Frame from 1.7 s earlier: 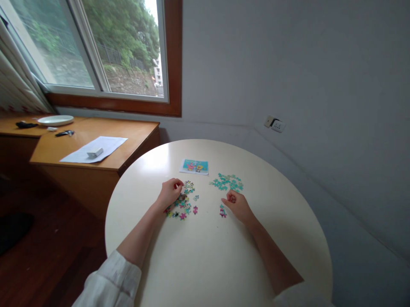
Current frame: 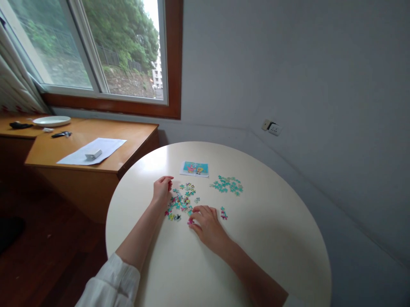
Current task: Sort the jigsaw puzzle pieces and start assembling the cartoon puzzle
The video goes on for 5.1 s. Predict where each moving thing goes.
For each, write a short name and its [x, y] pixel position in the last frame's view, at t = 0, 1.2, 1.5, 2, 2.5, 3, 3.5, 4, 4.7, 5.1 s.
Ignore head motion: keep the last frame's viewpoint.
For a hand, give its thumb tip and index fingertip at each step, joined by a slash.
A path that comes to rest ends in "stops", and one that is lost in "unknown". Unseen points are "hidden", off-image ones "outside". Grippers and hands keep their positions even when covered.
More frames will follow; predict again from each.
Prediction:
left hand: [171, 180]/[173, 178] [171, 180]/[174, 179] [171, 180]/[173, 179] [170, 180]/[172, 178] [166, 177]/[166, 176] stops
right hand: [189, 225]/[189, 222] [191, 226]/[194, 222] [191, 225]/[195, 221] [192, 223]/[196, 223] [183, 230]/[176, 221] [176, 233]/[171, 222] [174, 228]/[168, 214] [175, 219]/[171, 213] [178, 214]/[173, 206] [179, 213]/[179, 203]

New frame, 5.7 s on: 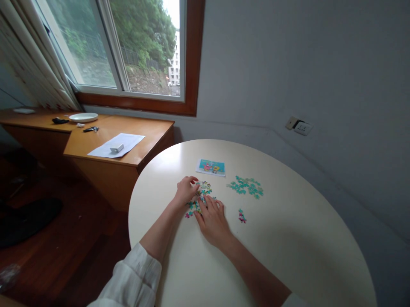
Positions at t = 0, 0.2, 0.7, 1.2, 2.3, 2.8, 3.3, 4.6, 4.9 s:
multicolored puzzle piece: hidden hidden hidden [195, 190] [193, 185] [194, 178] [200, 179] [193, 179] [192, 182]
left hand: [198, 186]/[200, 182] [201, 191]/[203, 182] [197, 187]/[201, 184] [196, 194]/[195, 188] [195, 183]/[196, 186] [196, 174]/[194, 178] [200, 179]/[198, 178] [196, 178]/[191, 179] [193, 180]/[191, 182]

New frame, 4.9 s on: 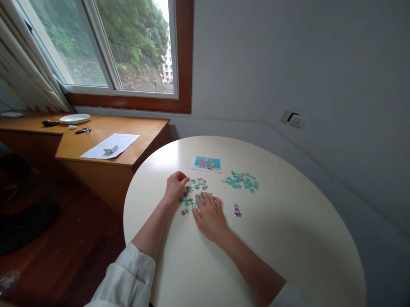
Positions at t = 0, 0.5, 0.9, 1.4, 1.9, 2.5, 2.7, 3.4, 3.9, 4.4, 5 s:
right hand: [194, 208]/[195, 197] [203, 203]/[200, 199] [200, 204]/[196, 200] [199, 205]/[195, 200] [199, 205]/[195, 197] [203, 202]/[204, 190] [203, 202]/[202, 192] [204, 202]/[204, 202] [211, 195]/[209, 198] [215, 196]/[215, 200] [217, 196]/[217, 200]

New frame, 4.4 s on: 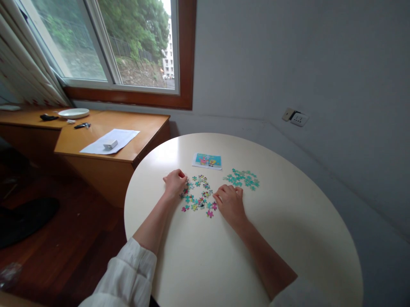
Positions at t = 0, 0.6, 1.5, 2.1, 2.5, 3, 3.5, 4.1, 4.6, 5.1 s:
pink puzzle piece: [215, 206] [215, 206] [215, 207] [216, 206] [215, 208] [217, 208] [218, 207] [219, 205] [226, 197] [251, 193]
left hand: [185, 176]/[184, 179] [185, 177]/[184, 179] [186, 177]/[185, 180] [186, 176]/[185, 179] [187, 176]/[185, 179] [208, 199]/[209, 195] [206, 194]/[208, 195] [202, 187]/[203, 190] [196, 187]/[200, 189] [196, 185]/[201, 186]
right hand: [215, 193]/[215, 197] [218, 192]/[217, 197] [213, 209]/[215, 204] [213, 208]/[217, 205] [215, 207]/[215, 205] [215, 208]/[218, 207] [219, 207]/[217, 208] [218, 207]/[216, 207] [225, 196]/[225, 198] [249, 191]/[251, 191]

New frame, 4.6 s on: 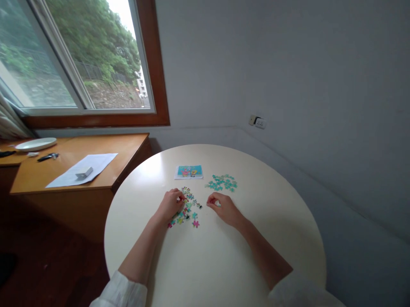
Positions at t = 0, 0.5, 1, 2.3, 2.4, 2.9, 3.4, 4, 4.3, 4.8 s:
pink puzzle piece: [209, 204] [229, 196] [228, 193] [226, 208] [226, 209] [222, 215] stops
left hand: [180, 201]/[185, 202] [181, 198]/[185, 198] [182, 198]/[185, 198] [210, 224]/[225, 218] [209, 223]/[223, 217] stops
right hand: [208, 204]/[208, 205] [227, 194]/[230, 194] [226, 196]/[228, 188] [224, 210]/[223, 206] [225, 212]/[224, 207] [224, 219]/[221, 217] [222, 217]/[219, 217] [221, 217]/[219, 217] stops

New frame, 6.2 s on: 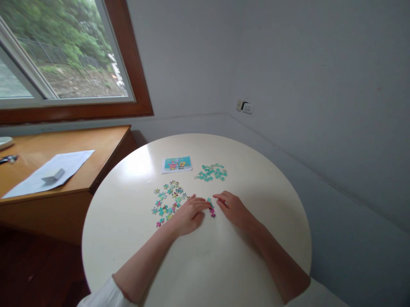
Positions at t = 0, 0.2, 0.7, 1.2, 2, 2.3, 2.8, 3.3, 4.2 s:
left hand: [200, 214]/[215, 209] [199, 215]/[215, 209] [198, 213]/[212, 208] [197, 213]/[210, 210] [190, 197]/[190, 199] [170, 184]/[169, 186] [157, 182]/[151, 189] [156, 182]/[152, 187] [154, 181]/[152, 185]
right hand: [218, 201]/[211, 199] [218, 201]/[211, 199] [219, 202]/[212, 202] [216, 205]/[214, 207] [218, 200]/[215, 201] [220, 194]/[221, 196] [223, 200]/[229, 204] [224, 196]/[229, 200] [216, 195]/[224, 201]

